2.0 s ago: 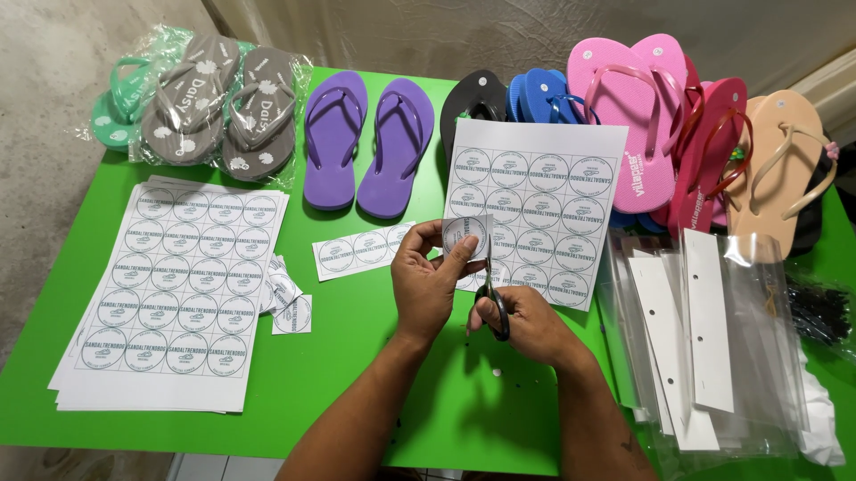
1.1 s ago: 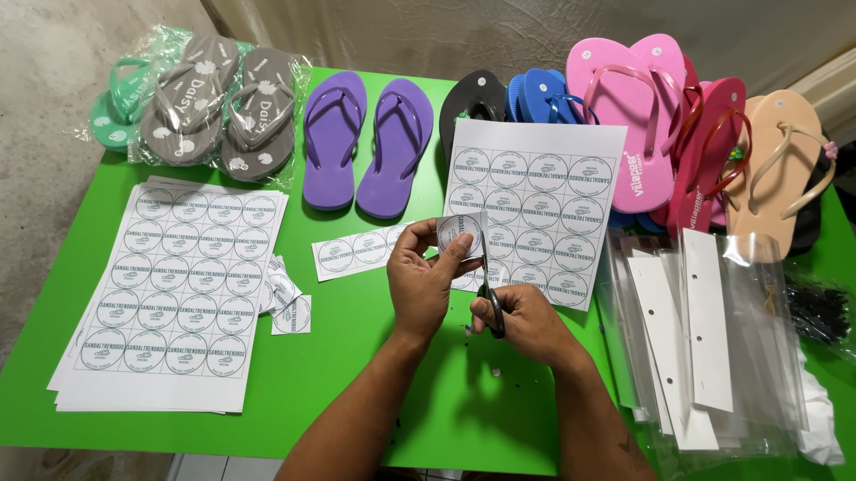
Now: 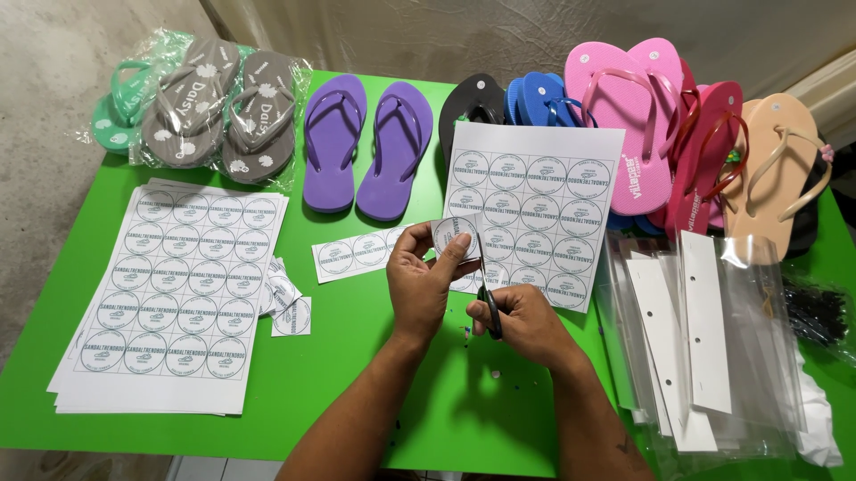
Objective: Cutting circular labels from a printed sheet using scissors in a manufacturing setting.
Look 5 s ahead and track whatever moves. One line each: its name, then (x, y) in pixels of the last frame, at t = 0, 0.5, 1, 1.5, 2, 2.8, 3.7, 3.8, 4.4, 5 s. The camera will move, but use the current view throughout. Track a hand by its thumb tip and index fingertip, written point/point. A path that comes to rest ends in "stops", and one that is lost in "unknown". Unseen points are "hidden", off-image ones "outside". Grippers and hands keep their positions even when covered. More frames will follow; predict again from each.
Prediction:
black-handled scissors: (486, 291) (487, 290) (488, 290) (492, 289) (492, 288) (496, 287) (496, 285) (496, 285) (535, 258) (511, 267)
small round printed label: (456, 239) (458, 241) (458, 242) (463, 244) (465, 245) (470, 248) (471, 249) (471, 249) (469, 247) (367, 255)
left hand: (466, 234)/(449, 229) (472, 238)/(451, 227) (472, 239)/(453, 227) (477, 243)/(457, 230) (479, 244)/(459, 230) (483, 247)/(463, 234) (484, 248)/(465, 236) (484, 247)/(464, 235) (474, 240)/(460, 233) (349, 243)/(348, 252)
right hand: (466, 303)/(477, 333) (466, 302)/(476, 332) (467, 303)/(480, 332) (473, 299)/(483, 330) (473, 299)/(483, 330) (474, 295)/(484, 326) (474, 293)/(486, 325) (474, 293)/(487, 325) (522, 261)/(496, 263) (489, 284)/(480, 272)

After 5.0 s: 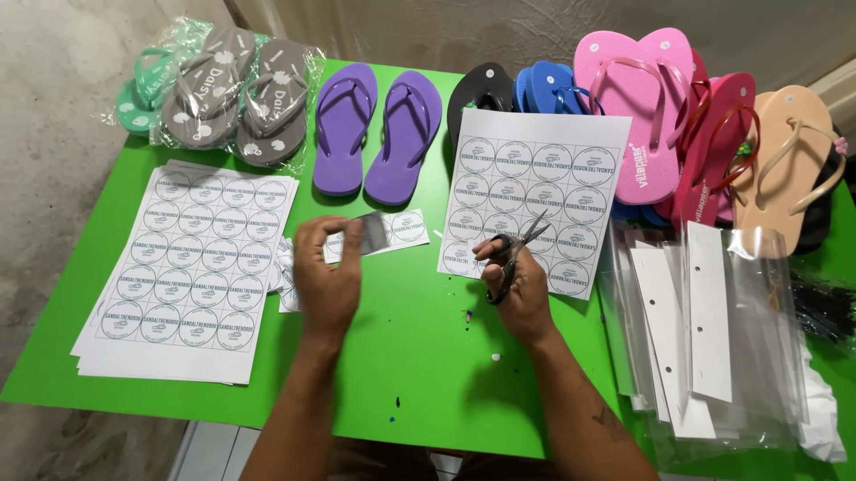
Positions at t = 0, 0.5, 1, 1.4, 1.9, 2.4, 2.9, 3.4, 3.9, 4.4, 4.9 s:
black-handled scissors: (512, 251) (508, 255) (503, 258) (501, 256) (508, 250) (545, 245) (578, 248) (520, 253) (480, 289) (486, 284) (486, 283)
small round printed label: (370, 232) (298, 279) stops
strip of printed labels: (389, 232) (389, 232) (381, 230) (383, 230) (423, 218) (464, 239) (482, 208) (438, 202) (438, 206) (450, 213) (452, 216)
left hand: (354, 222)/(353, 232) (294, 266)/(283, 275) (388, 251)/(360, 217) (387, 256)/(359, 225) (427, 244)/(414, 243) (457, 280)/(447, 269) (476, 236)/(462, 233) (456, 222)/(453, 231) (464, 221)/(459, 221) (474, 233)/(470, 233) (475, 237)/(472, 235)
right hand: (489, 266)/(482, 256) (479, 272)/(474, 261) (473, 275)/(471, 263) (471, 278)/(469, 264) (470, 253)/(492, 249) (507, 241)/(533, 240) (543, 233)/(569, 241) (505, 256)/(483, 260) (459, 297)/(463, 319) (465, 287)/(467, 321) (464, 285)/(468, 323)

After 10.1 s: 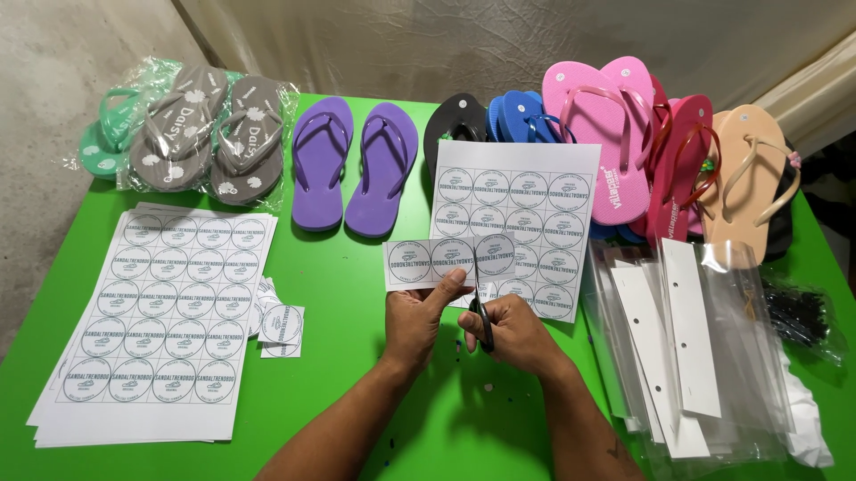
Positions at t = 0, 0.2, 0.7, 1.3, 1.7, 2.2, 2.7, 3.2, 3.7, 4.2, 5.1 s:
black-handled scissors: (477, 303) (479, 302) (481, 302) (485, 300) (484, 299) (485, 299) (565, 265) (566, 268) (549, 270) (511, 278) (488, 299)
strip of printed labels: (451, 261) (453, 262) (454, 264) (454, 266) (449, 267) (426, 265) (379, 250) stops
small round printed label: hidden hidden hidden hidden hidden hidden (491, 315) (491, 315) (491, 318) (471, 270) (435, 257)
left hand: (465, 268)/(459, 259) (468, 271)/(460, 261) (470, 272)/(461, 260) (471, 277)/(461, 261) (469, 277)/(459, 261) (457, 269)/(458, 272) (467, 279)/(465, 299) (475, 324)/(470, 301) (476, 321)/(478, 313) (470, 282)/(459, 283) (441, 261)/(435, 273)
right hand: (457, 313)/(471, 348) (457, 311)/(470, 345) (458, 310)/(472, 346) (457, 306)/(479, 347) (461, 306)/(474, 346) (462, 304)/(469, 343) (551, 250)/(515, 264) (560, 253)/(515, 271) (552, 253)/(495, 269) (477, 295)/(505, 275) (465, 305)/(461, 328)

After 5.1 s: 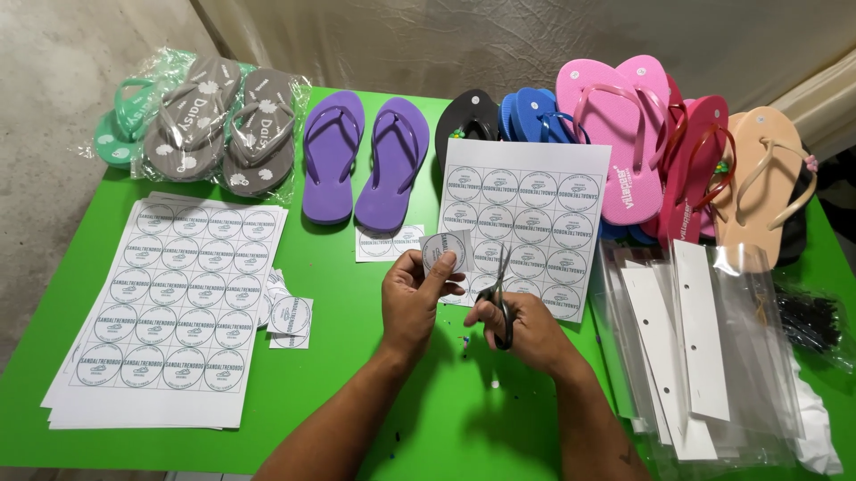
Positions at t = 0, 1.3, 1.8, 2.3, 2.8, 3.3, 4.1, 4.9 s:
black-handled scissors: (498, 295) (482, 310) stops
small round printed label: (445, 253) (460, 263) (460, 262) (456, 261) (455, 260) (453, 260) stops
left hand: (452, 256)/(445, 268) (464, 267)/(456, 282) (465, 266)/(457, 281) (462, 265)/(456, 278) stops
right hand: (474, 301)/(469, 324) (462, 319)/(472, 349) (461, 317)/(473, 350) stops

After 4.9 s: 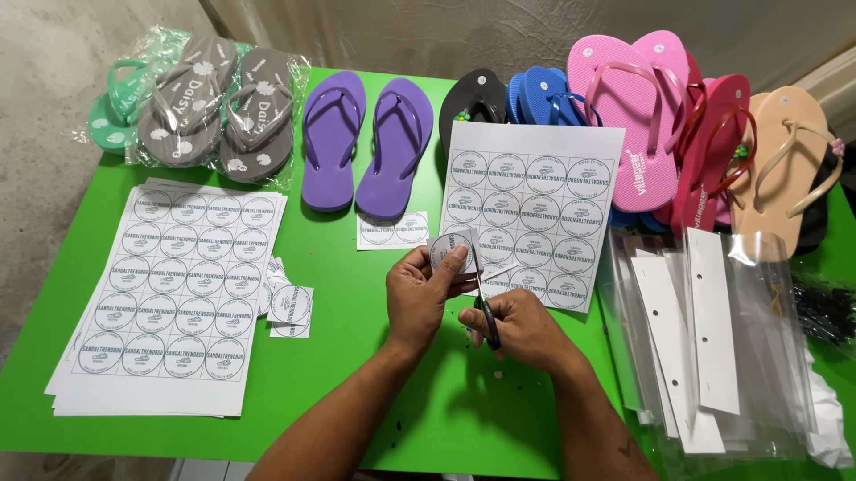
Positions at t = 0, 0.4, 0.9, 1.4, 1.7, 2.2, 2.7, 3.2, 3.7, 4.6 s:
black-handled scissors: (481, 301) (484, 300) (483, 298) (484, 298) (486, 296) (487, 295) (491, 294) (489, 294) (490, 293) (524, 259)
right hand: (459, 311)/(477, 346) (459, 310)/(476, 345) (459, 309)/(478, 345) (461, 309)/(478, 343) (463, 307)/(478, 341) (463, 304)/(479, 341) (466, 302)/(480, 337) (466, 300)/(481, 337) (465, 300)/(481, 337) (522, 256)/(479, 280)

